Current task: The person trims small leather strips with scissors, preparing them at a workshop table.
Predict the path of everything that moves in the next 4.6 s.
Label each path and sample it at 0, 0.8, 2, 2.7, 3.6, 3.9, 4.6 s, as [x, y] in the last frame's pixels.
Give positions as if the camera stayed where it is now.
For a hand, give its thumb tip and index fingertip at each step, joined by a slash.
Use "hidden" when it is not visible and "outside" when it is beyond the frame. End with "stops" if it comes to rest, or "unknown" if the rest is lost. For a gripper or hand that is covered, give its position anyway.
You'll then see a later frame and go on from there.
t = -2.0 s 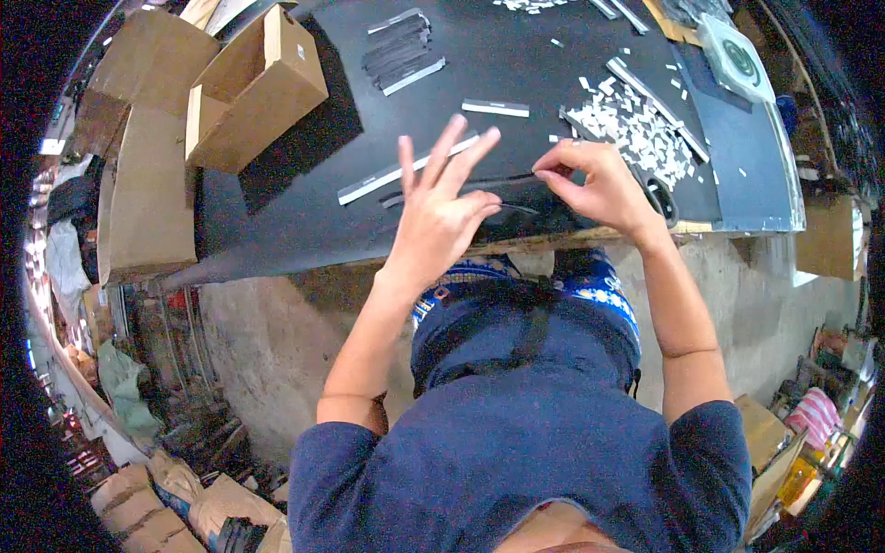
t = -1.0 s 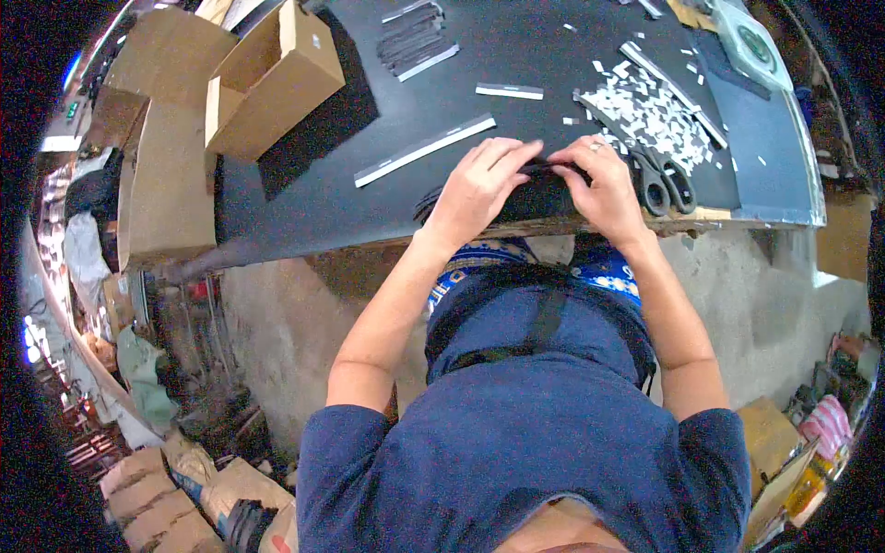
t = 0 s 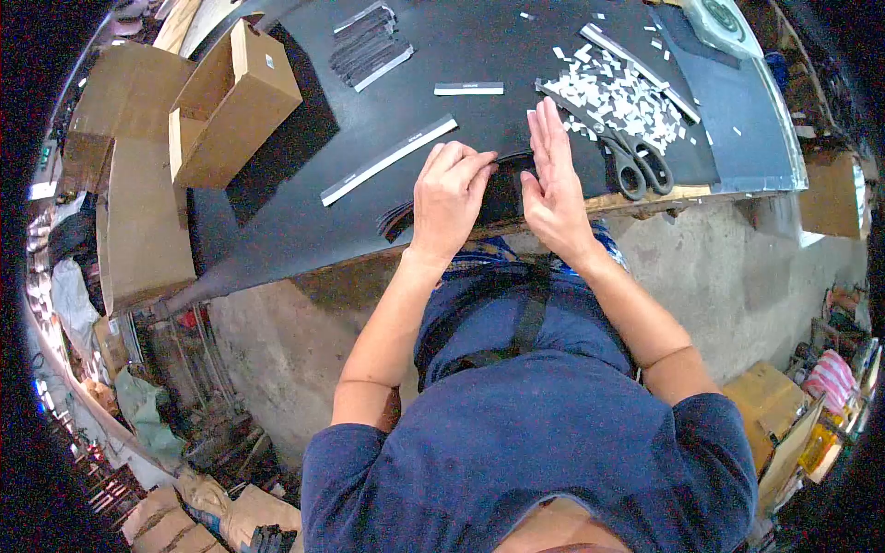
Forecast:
stack of black-and-white leather strips: [477, 166] [475, 169] [479, 195] [455, 202] [490, 166] stops
left hand: [488, 169]/[489, 156] [488, 168]/[490, 155] [400, 217]/[407, 212] [362, 223]/[373, 202] [483, 176]/[486, 161] stops
right hand: [532, 186]/[550, 103] [533, 177]/[548, 99] [549, 169]/[540, 163] [550, 170]/[528, 156] [543, 155]/[530, 148] [540, 153]/[532, 148] [560, 135]/[530, 126]

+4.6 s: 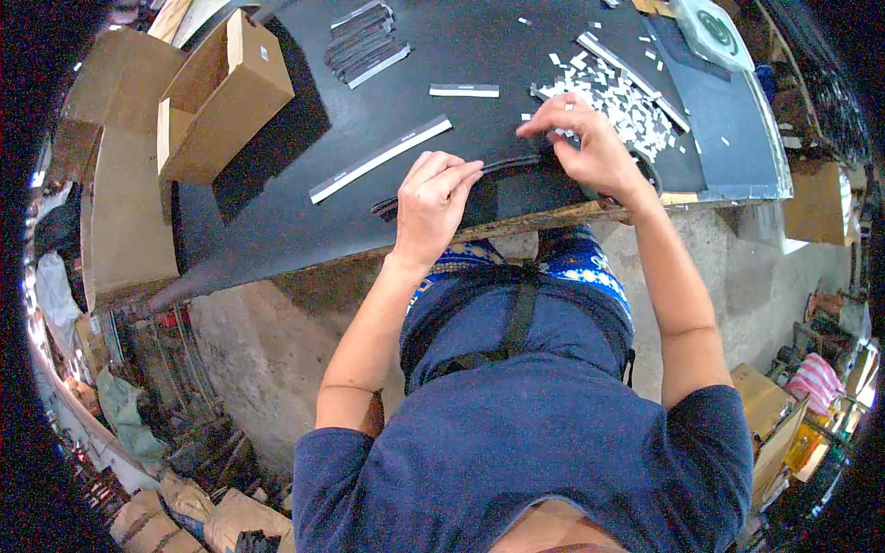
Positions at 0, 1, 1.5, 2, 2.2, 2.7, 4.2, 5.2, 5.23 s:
short black-and-white strip: [465, 90] [468, 112] [501, 162] [498, 162] [497, 161] [497, 163] [510, 151] [523, 165] [523, 164]
left hand: [475, 176]/[476, 165] [475, 175]/[476, 164] [475, 176]/[478, 163] [476, 175]/[477, 164] [475, 175]/[478, 164] [482, 184]/[481, 165] [478, 169]/[481, 151] [491, 186]/[500, 156] [491, 185]/[499, 156]
right hand: [555, 139]/[526, 129] [507, 106]/[500, 98] [518, 169]/[520, 163] [517, 172]/[519, 164] [516, 173]/[519, 164] [514, 172]/[520, 166] [538, 138]/[526, 116] [555, 150]/[543, 126] [553, 149]/[543, 125]

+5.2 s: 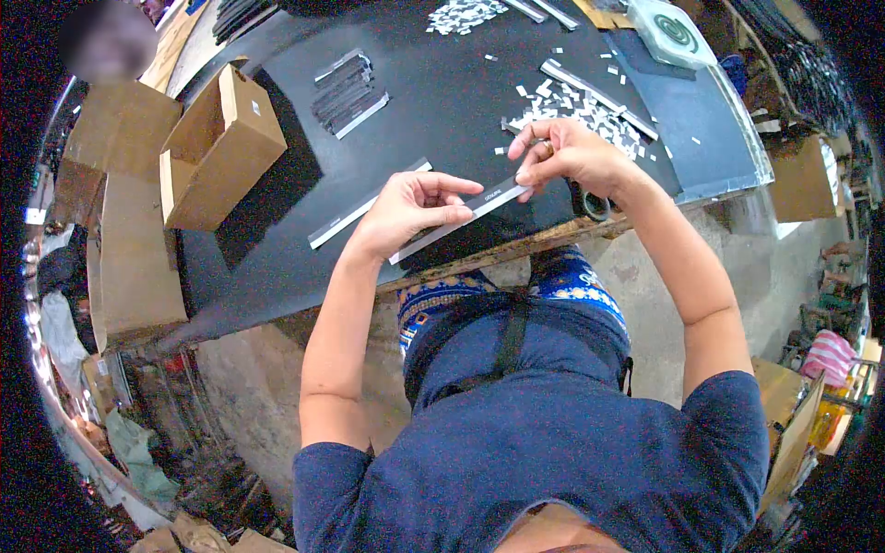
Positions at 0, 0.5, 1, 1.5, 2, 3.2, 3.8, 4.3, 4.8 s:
black scissors: [588, 196] [588, 196] [588, 196] [569, 162] [574, 159] [577, 182] stops
stack of black-and-white leather strips: [467, 212] [462, 217] [471, 217] [475, 203] [479, 193] [486, 191] [488, 191] stops
short black-and-white strip: [495, 196] [502, 190] [491, 204] [496, 183] [500, 172] [507, 173] [509, 172] [513, 173] [516, 174]
left hand: [469, 218]/[475, 191] [501, 197]/[501, 188] [511, 187]/[508, 195] [507, 166]/[509, 170] [514, 152]/[516, 158] [527, 150]/[527, 157] [530, 150]/[530, 157] stops
right hand: [521, 179]/[511, 157] [513, 175]/[504, 156] [518, 175]/[506, 156] [590, 192]/[591, 154] [604, 187]/[592, 158] [579, 206]/[570, 193] [580, 206]/[572, 191] [574, 215]/[577, 193] [577, 214]/[582, 196]

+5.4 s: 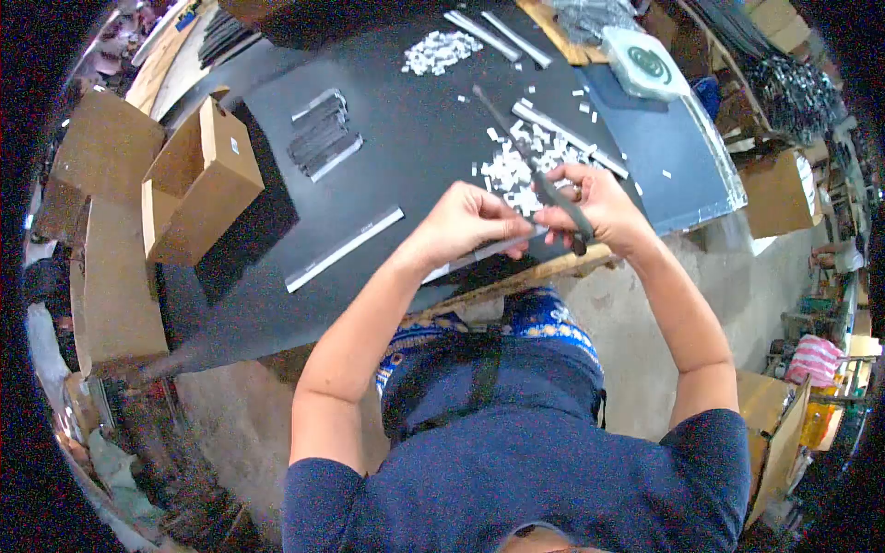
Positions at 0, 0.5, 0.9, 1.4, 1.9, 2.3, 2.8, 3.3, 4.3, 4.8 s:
black scissors: [542, 180] [545, 194] [570, 194] [576, 222] [511, 238] [493, 286] [460, 299] [461, 299] [464, 289] [469, 290]
stack of black-and-white leather strips: [484, 252] [490, 246] [492, 235] [476, 217] [438, 200] [397, 227] [424, 263] stops
short black-and-white strip: [501, 232] [516, 240] [525, 238] [514, 245] [467, 249] [390, 277] [406, 303] [407, 304] [409, 295] [409, 289]
left hand: [526, 229]/[525, 236] [483, 199]/[478, 195] [543, 251]/[559, 251] [496, 231]/[509, 224] [450, 224]/[466, 219] [392, 248]/[405, 253] [417, 276]/[427, 280] [420, 275]/[429, 280] [426, 268]/[434, 276] [426, 260]/[435, 268]
right hand: [537, 219]/[537, 188] [543, 228]/[540, 198] [559, 238]/[560, 203] [543, 257]/[560, 226] [489, 271]/[509, 235] [494, 325]/[501, 293] [461, 336]/[472, 306] [463, 334]/[473, 305] [464, 318]/[475, 301] [468, 314]/[479, 303]

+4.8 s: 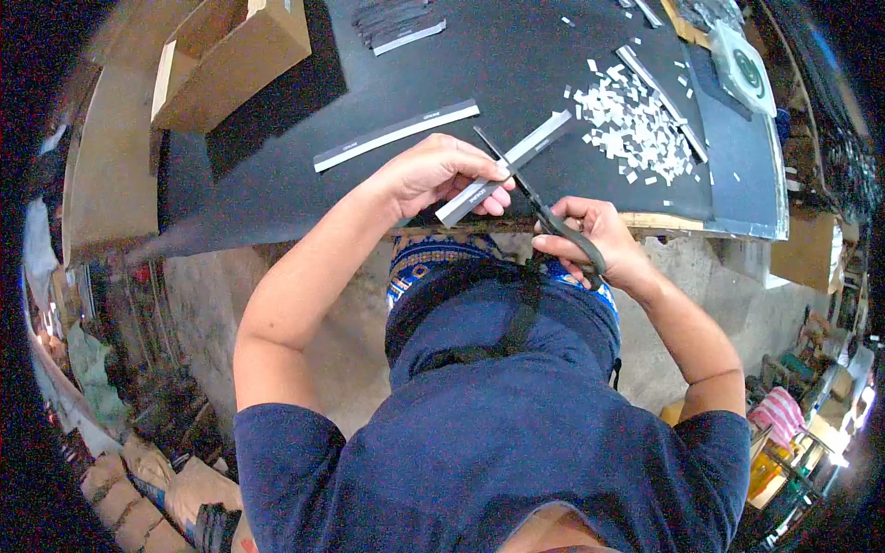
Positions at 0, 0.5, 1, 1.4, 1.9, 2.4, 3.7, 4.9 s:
black scissors: [546, 217] [628, 141] [631, 165] stops
stack of black-and-white leather strips: [498, 173] [478, 165] [511, 140] [527, 137] [529, 136] [527, 132] [619, 147] hidden
short black-and-white strip: [470, 196] [476, 164] [508, 139] [523, 136] [525, 136] [521, 131] [461, 70] [461, 70]
short stack of leather strips: hidden [564, 135] [564, 135] [564, 135] [564, 135] [564, 135] [551, 143] [527, 139]
left hand: [504, 169]/[506, 182] [483, 130]/[496, 136] [503, 111]/[514, 110] [505, 103]/[521, 104] [504, 105]/[519, 104] [500, 107]/[512, 103] [546, 136]/[521, 121] [501, 143]/[500, 134]
right hand: [535, 243]/[543, 234] [629, 171]/[661, 161] [605, 165]/[609, 156] [552, 184]/[570, 161] [545, 174]/[566, 157] [552, 167]/[566, 151] [634, 181]/[649, 168] [527, 155]/[520, 136]

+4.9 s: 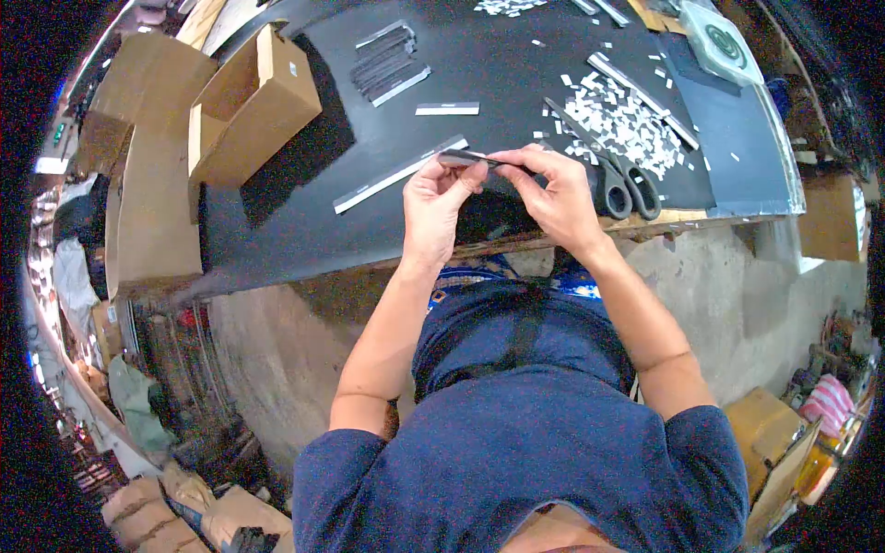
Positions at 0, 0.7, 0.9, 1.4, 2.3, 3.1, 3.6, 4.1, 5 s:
stack of black-and-white leather strips: hidden [555, 165] [555, 165] [555, 165] [555, 165] [555, 165] [554, 168] [467, 191] [463, 190]
short stack of leather strips: [481, 160] [472, 187] [474, 186] [476, 185] [470, 188] [474, 187] [473, 185] [471, 197] [466, 191]
left hand: [480, 169]/[478, 160] [459, 203]/[422, 148] [456, 201]/[413, 146] [457, 200]/[425, 143] [450, 199]/[433, 154] [449, 197]/[451, 186] stops
right hand: [504, 175]/[496, 159] [496, 191]/[481, 159] [498, 189]/[481, 154] [501, 189]/[480, 150] [496, 187]/[476, 146] [561, 176]/[560, 152] [573, 176]/[583, 172] [498, 196]/[499, 191] [488, 190]/[486, 184]

